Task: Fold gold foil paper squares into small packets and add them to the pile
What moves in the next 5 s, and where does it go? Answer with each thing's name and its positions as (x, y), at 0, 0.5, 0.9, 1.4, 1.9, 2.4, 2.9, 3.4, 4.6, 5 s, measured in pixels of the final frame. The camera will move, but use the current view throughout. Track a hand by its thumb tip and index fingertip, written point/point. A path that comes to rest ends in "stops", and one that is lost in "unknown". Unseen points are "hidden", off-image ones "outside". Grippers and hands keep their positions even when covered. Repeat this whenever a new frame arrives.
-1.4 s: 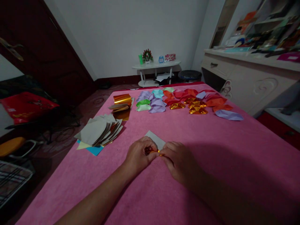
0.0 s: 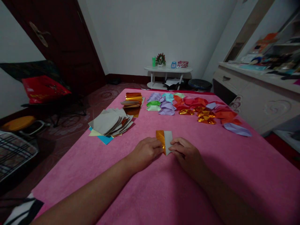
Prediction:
gold foil paper packet: (164, 141) (165, 141) (165, 140) (164, 137) (164, 137) (164, 138) (170, 155) (169, 156) (164, 149) (165, 149)
left hand: (163, 152)/(164, 153) (162, 157)/(168, 155) (167, 154)/(167, 155) (163, 142)/(160, 147) (163, 143)/(160, 148) (163, 144)/(164, 148) (160, 162)/(164, 166) (164, 155)/(161, 146) (167, 142)/(161, 137) (166, 152)/(168, 149)
right hand: (175, 150)/(168, 151) (171, 148)/(167, 144) (171, 148)/(169, 150) (171, 144)/(168, 142) (168, 143)/(168, 145) (169, 146)/(168, 147) (173, 141)/(172, 136) (170, 145)/(168, 141) (176, 159)/(171, 159) (179, 157)/(169, 157)

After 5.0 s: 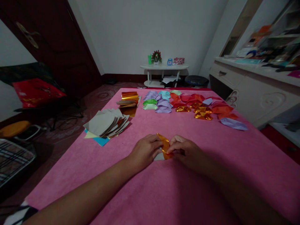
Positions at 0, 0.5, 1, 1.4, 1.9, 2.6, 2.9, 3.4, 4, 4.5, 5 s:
gold foil paper packet: (162, 148) (161, 145) (159, 145) (159, 144) (160, 147) (159, 145) (161, 147) (160, 146) (165, 142) stops
left hand: (164, 150)/(166, 147) (162, 159)/(168, 155) (161, 162)/(166, 163) (160, 163)/(168, 162) (150, 159)/(161, 158) (164, 154)/(159, 134) (163, 148)/(163, 137) (150, 140)/(164, 142) (155, 143)/(162, 146) stops
right hand: (176, 154)/(166, 155) (169, 149)/(166, 152) (167, 150)/(165, 153) (166, 149)/(166, 153) (169, 155)/(169, 159) (164, 157)/(167, 160) (163, 161)/(164, 160) (165, 159)/(163, 158) (178, 150)/(174, 144) (176, 151)/(173, 151) (177, 151)/(173, 152)

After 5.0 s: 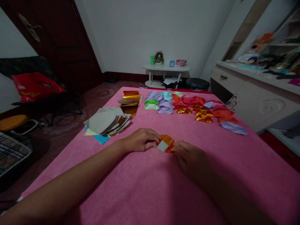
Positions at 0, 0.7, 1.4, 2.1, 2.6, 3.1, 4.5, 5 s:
gold foil paper packet: (165, 144) (168, 141) (170, 140) (171, 139) (172, 136) (173, 137) (169, 140) (168, 136)
left hand: (158, 145)/(162, 145) (161, 141)/(163, 142) (165, 136)/(162, 136) (167, 142)/(169, 138) (170, 136)/(168, 141) (167, 132)/(163, 143) (170, 140)/(168, 128) (163, 137)/(168, 133)
right hand: (178, 152)/(174, 153) (178, 149)/(178, 152) (180, 146)/(182, 150) (180, 142)/(177, 144) (170, 137)/(169, 140) (175, 136)/(175, 147) (174, 143)/(169, 145) (172, 140)/(170, 133)

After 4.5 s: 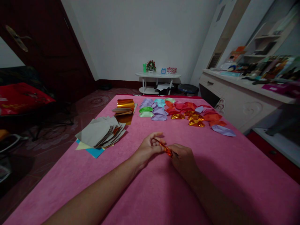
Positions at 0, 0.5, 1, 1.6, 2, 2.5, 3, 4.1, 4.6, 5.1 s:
gold foil paper packet: (165, 148) (163, 144) (164, 145) (166, 146) (167, 147) (164, 148) (171, 148) (203, 128) (199, 128) (199, 128)
left hand: (165, 148)/(163, 135) (159, 145)/(163, 141) (160, 145)/(164, 141) (161, 144)/(157, 149) (161, 144)/(157, 151) (160, 140)/(156, 147) (165, 145)/(161, 153) (161, 138)/(160, 147) (161, 141)/(161, 147) (114, 139)/(114, 138)
right hand: (170, 150)/(165, 153) (168, 148)/(166, 141) (172, 148)/(166, 145) (175, 144)/(171, 146) (174, 143)/(177, 151) (171, 146)/(173, 156) (178, 140)/(180, 153) (213, 128)/(212, 128) (195, 132)/(196, 125) (164, 147)/(160, 149)

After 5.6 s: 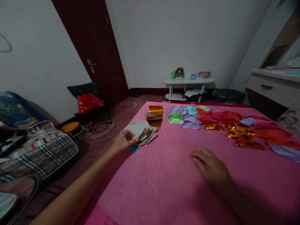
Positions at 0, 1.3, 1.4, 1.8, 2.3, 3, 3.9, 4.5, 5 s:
gold foil square with grey back: (135, 129) (134, 130) (134, 130) (134, 129) (181, 153) (191, 168) (194, 160) (197, 157) (194, 143)
left hand: (138, 139)/(133, 137) (139, 138)/(136, 140) (140, 137)/(135, 140) (141, 134)/(135, 139) (169, 166)/(170, 163) (180, 175)/(187, 172) (188, 162)/(183, 143) (186, 144)/(185, 154) (189, 146)/(185, 160)
right hand: (196, 158)/(191, 158) (196, 157)/(191, 158) (196, 157)/(191, 158) (197, 158)/(191, 158) (199, 162)/(194, 148) (202, 183)/(197, 182) unknown

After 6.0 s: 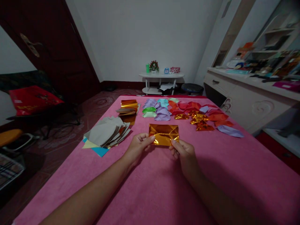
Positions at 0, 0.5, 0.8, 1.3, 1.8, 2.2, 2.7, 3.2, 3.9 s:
gold foil square with grey back: (164, 135) (159, 136) (165, 135) (155, 153) (160, 150) (151, 148) (159, 143) stops
left hand: (156, 137)/(152, 143) (162, 141)/(163, 147) (148, 133)/(144, 147) (158, 142)/(154, 144) (158, 142)/(155, 143) (148, 132)/(147, 132) (159, 144)/(159, 146) (153, 136)/(152, 144) (152, 135)/(153, 144)
right hand: (172, 139)/(171, 149) (170, 143)/(170, 157) (174, 142)/(173, 154) (161, 150)/(162, 151) (168, 143)/(171, 147) (160, 153)/(165, 158) (166, 143)/(167, 153) (167, 143)/(166, 152) (164, 146)/(166, 147)

